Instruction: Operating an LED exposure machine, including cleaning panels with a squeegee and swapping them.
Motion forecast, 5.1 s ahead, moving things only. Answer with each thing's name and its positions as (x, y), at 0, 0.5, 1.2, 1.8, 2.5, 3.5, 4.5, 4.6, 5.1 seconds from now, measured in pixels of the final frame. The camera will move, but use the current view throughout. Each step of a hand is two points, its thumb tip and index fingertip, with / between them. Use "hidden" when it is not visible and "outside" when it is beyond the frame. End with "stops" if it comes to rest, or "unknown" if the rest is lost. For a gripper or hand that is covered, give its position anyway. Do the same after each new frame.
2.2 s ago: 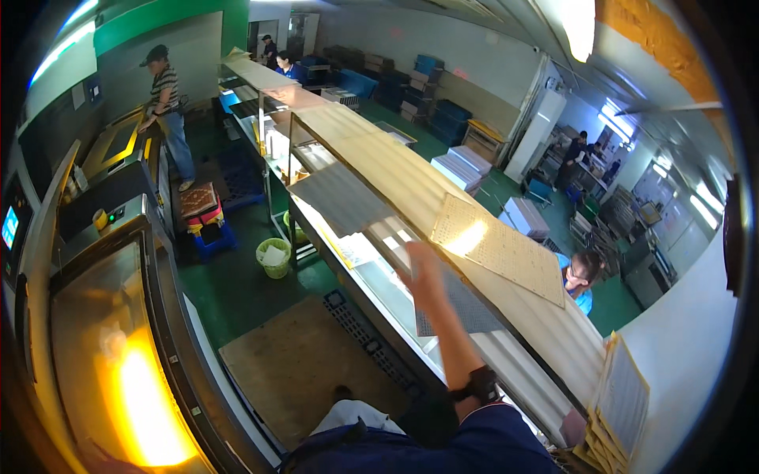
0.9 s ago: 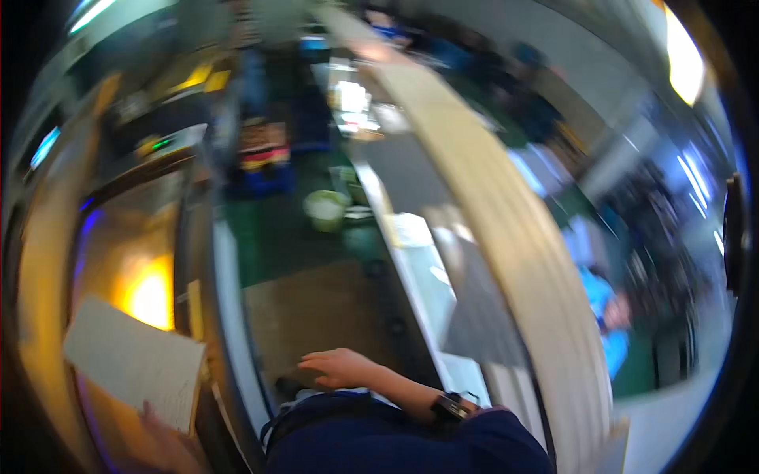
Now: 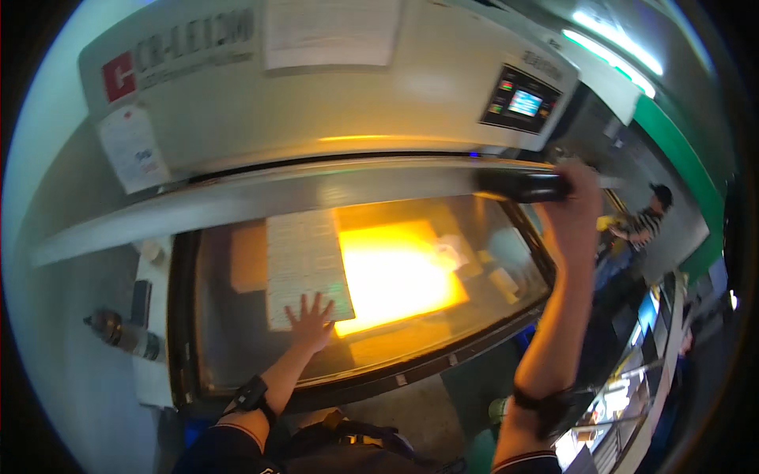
yellow squeegee with blue edge: hidden hidden hidden hidden hidden hidden (475, 419) (473, 419) (355, 352)
exposure drawer with clear lid and black handle: (338, 180) (403, 264) (359, 265) (351, 270) stops
left hand: (336, 322)/(334, 301) (395, 383)/(391, 354) (361, 345)/(350, 314) (367, 361)/(337, 346) (366, 440)/(341, 440) (388, 402)/(380, 392) (418, 436)/(419, 428) (431, 436)/(432, 427) (304, 374)/(307, 349)
right hand: (537, 192)/(553, 175) (476, 350)/(487, 341) (435, 398)/(436, 390) (530, 148)/(528, 128) (505, 130)/(510, 110) (489, 381)/(495, 354) (510, 414)/(512, 390) (511, 412)/(505, 397) (409, 344)/(392, 334)

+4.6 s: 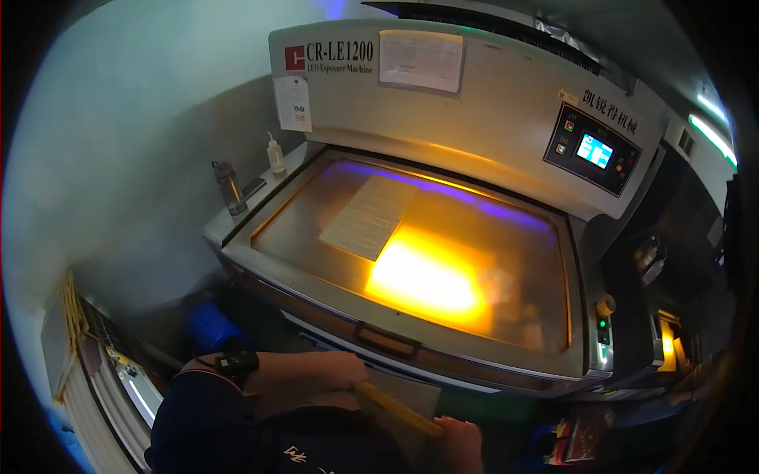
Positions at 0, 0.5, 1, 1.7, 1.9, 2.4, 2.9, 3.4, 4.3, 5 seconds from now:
yellow squeegee with blue edge: (397, 409) (359, 289) (395, 196) (349, 251) (338, 298) (387, 208) (391, 188) (342, 293) hidden hidden
left hand: (351, 385)/(360, 383) (316, 283)/(331, 271) (367, 189)/(374, 185) (327, 246)/(331, 242) (295, 289)/(313, 280) (355, 203)/(365, 198) (376, 185)/(383, 179) (293, 283)/(313, 276) (361, 365)/(356, 362) (320, 353)/(319, 356)
right hand: (437, 439)/(444, 419) (399, 306)/(392, 291) (428, 210)/(419, 200) (396, 272)/(388, 257) (371, 327)/(370, 303) (419, 224)/(411, 211) (435, 206)/(425, 193) (371, 311)/(369, 291) (447, 448)/(448, 445) (405, 385)/(406, 398)

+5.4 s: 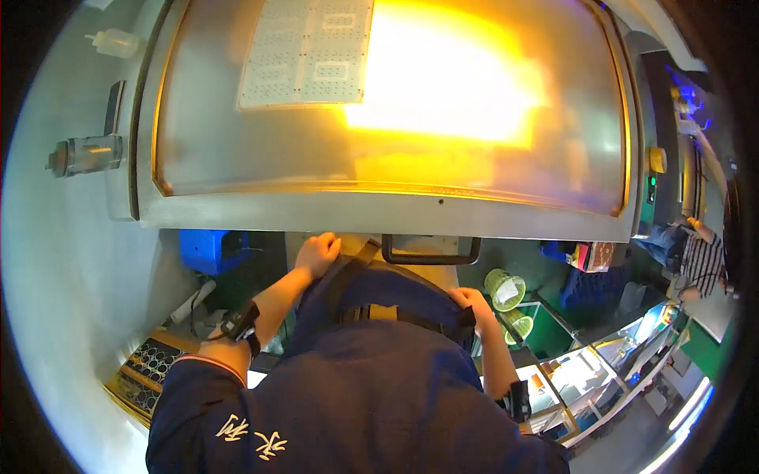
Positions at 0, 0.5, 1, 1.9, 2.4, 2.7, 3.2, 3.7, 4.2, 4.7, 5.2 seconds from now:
exposure drawer with clear lid and black handle: (397, 101) (397, 101) (397, 101) (397, 101) (397, 101) (397, 101) (397, 101) outside outside outside hidden
exposure drawer with clear lid and black handle: hidden hidden hidden hidden hidden hidden hidden hidden hidden (390, 5) (380, 37)
left hand: (338, 243)/(332, 249) (375, 272)/(369, 275) (353, 311)/(355, 317) (433, 258)/(432, 244) (318, 276)/(328, 267) (312, 262)/(312, 259) (319, 242)/(317, 246) (324, 218)/(322, 219) (292, 229)/(296, 232) (236, 215)/(240, 210) (251, 221)/(259, 199)
right hand: (451, 292)/(450, 302) (501, 299)/(498, 306) (630, 203)/(649, 201) (513, 206)/(540, 175) (432, 215)/(435, 200) (439, 219)/(442, 206) (440, 193)/(436, 178) (429, 72)/(426, 59) (405, 46)/(406, 23) (403, 132)/(422, 122) (405, 231)/(438, 231)

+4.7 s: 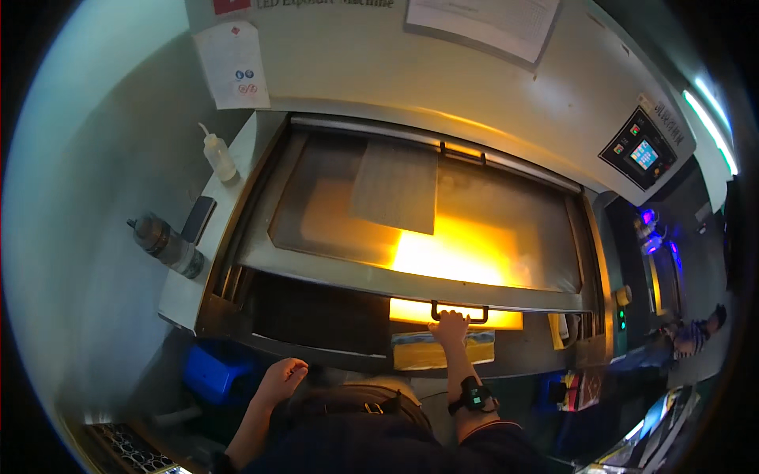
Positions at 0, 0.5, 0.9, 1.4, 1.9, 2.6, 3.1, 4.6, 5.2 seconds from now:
pale perforated circuit panel: (396, 187) (396, 187) (399, 245) (402, 323) (401, 282) outside outside outside outside
exposure drawer with clear lid and black handle: (427, 219) (419, 249) (398, 235) (438, 214) (381, 183) (379, 337) stops
left hand: (304, 370)/(304, 366) (312, 377)/(317, 361) (277, 273)/(280, 239) (223, 202)/(263, 184) (252, 166)/(290, 142) (334, 313)/(353, 316) outside outside outside
right hand: (428, 324)/(442, 317) (439, 394)/(461, 393) (384, 373)/(394, 349) (447, 304)/(462, 295) (431, 326)/(441, 334) outside outside outside outside

